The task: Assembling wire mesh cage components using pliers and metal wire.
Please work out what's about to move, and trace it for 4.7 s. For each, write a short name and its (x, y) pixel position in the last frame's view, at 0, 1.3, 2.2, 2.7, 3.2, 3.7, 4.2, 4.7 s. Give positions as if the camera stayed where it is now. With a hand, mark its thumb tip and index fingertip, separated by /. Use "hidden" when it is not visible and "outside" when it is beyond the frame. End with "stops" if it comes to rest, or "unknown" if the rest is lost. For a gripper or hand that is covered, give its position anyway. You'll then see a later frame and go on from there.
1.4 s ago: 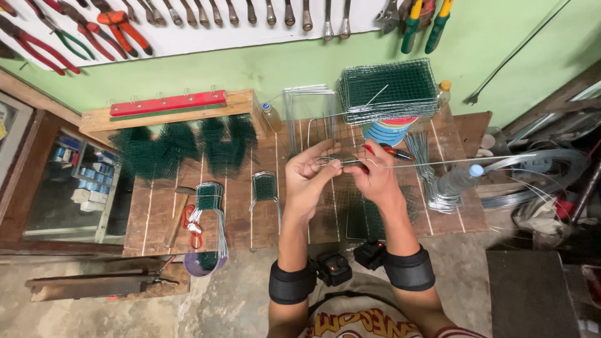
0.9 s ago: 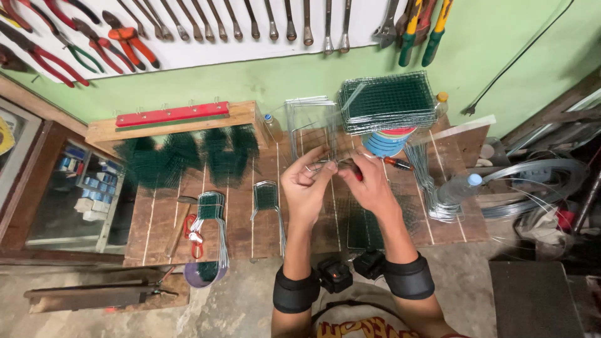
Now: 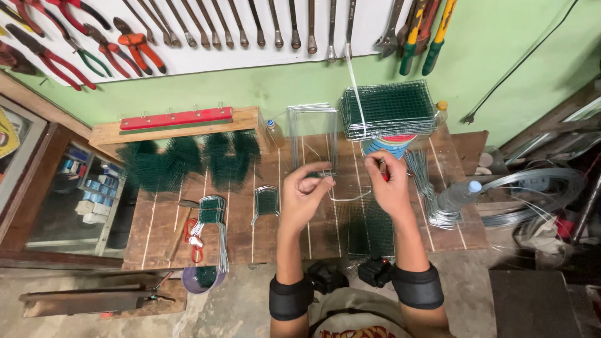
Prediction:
red-handled pliers: (384, 170) (387, 171) (393, 167) (379, 175) (359, 177) (349, 179) hidden hidden
bent wire frame with small mesh panel: (346, 188) (349, 154) (346, 158) (338, 167) (320, 156) (319, 154) (319, 155) (317, 176)
left hand: (332, 182)/(332, 167) (343, 181)/(339, 157) (324, 180)/(318, 156) (343, 186)/(344, 177) (329, 176)/(327, 159) (328, 175)/(324, 159) (324, 176)/(313, 155) (314, 180)/(325, 169)
right hand: (367, 163)/(367, 164) (372, 158)/(372, 170) (383, 155)/(382, 163) (364, 167)/(367, 169) (349, 178)/(349, 172) (340, 177)/(338, 173) (337, 176)/(336, 189) (332, 175)/(334, 196)

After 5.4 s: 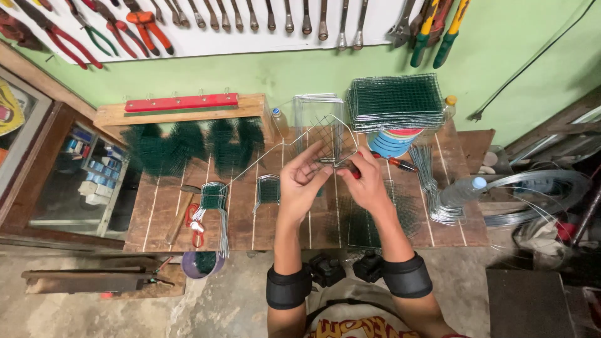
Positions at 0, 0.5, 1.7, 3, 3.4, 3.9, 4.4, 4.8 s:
red-handled pliers: (352, 169) (356, 169) (362, 175) (367, 177) (369, 178) (368, 181) (361, 175) (359, 173)
bent wire frame with small mesh panel: (329, 141) (335, 146) (345, 152) (349, 152) (352, 161) (348, 161) (337, 155) (330, 159)
left hand: (329, 169)/(321, 142) (334, 173)/(328, 146) (343, 179)/(340, 151) (343, 180)/(341, 151) (345, 187)/(352, 160) (343, 189)/(346, 157) (343, 183)/(337, 154) (333, 177)/(324, 154)
right hand: (337, 171)/(348, 164) (339, 178)/(348, 167) (350, 179)/(354, 178) (350, 186)/(357, 168) (352, 196)/(352, 173) (351, 198)/(366, 180) (346, 186)/(356, 178) (343, 178)/(354, 173)

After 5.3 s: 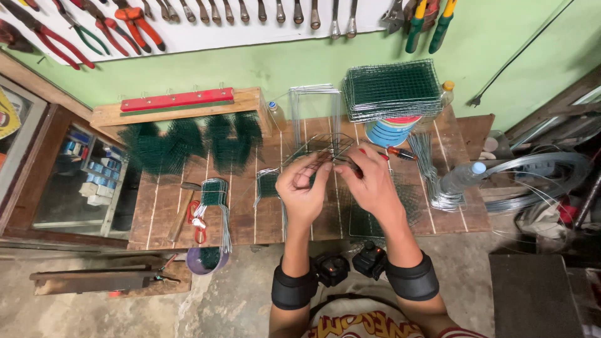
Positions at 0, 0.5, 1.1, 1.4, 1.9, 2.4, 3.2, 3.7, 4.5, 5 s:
red-handled pliers: (354, 165) (353, 167) (351, 169) (355, 166) (355, 167) (354, 168) (359, 165) (363, 166) (390, 152) (374, 152)
bent wire frame with small mesh panel: (321, 153) (319, 157) (322, 156) (324, 156) (325, 160) (328, 163) (328, 136) (330, 142) (339, 139) (330, 132)
left hand: (326, 167)/(316, 153) (328, 167)/(321, 160) (330, 165)/(324, 161) (331, 166)/(324, 161) (331, 166)/(328, 161) (330, 164)/(330, 164) (328, 166)/(317, 136) (331, 172)/(308, 132) (332, 170)/(324, 146) (322, 162)/(318, 143)
right hand: (338, 167)/(346, 161) (341, 169)/(344, 163) (339, 168)/(343, 169) (344, 167)/(349, 160) (343, 167)/(345, 161) (343, 168)/(347, 167) (339, 172)/(347, 158) (346, 174)/(358, 160) (371, 145)/(377, 161) (357, 144)/(359, 156)

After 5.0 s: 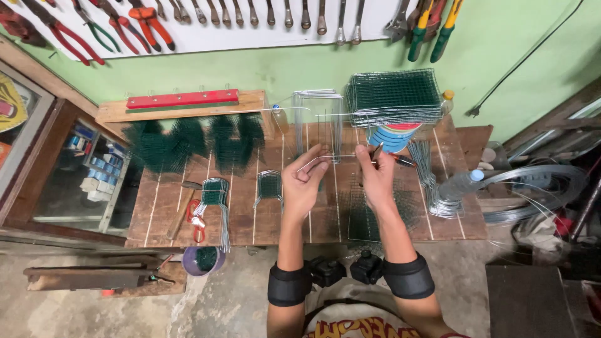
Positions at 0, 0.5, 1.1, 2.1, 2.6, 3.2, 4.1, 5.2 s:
red-handled pliers: (376, 157) (363, 157) (334, 156) (298, 152) (298, 152) (294, 160) (322, 150) (302, 161)
bent wire frame with small mesh panel: (333, 136) (325, 132) (302, 132) (270, 125) (269, 127) (269, 134) (294, 121) (276, 133)
left hand: (324, 165)/(321, 147) (315, 160)/(310, 144) (288, 157)/(281, 151) (251, 151)/(244, 145) (257, 157)/(251, 139) (259, 153)/(252, 151) (293, 168)/(283, 161) (264, 154)/(265, 138)
right hand: (360, 149)/(361, 160) (348, 146)/(351, 163) (317, 147)/(321, 156) (283, 140)/(295, 159) (284, 141)/(284, 153) (279, 149)/(282, 160) (311, 137)/(307, 148) (289, 151)/(288, 164)

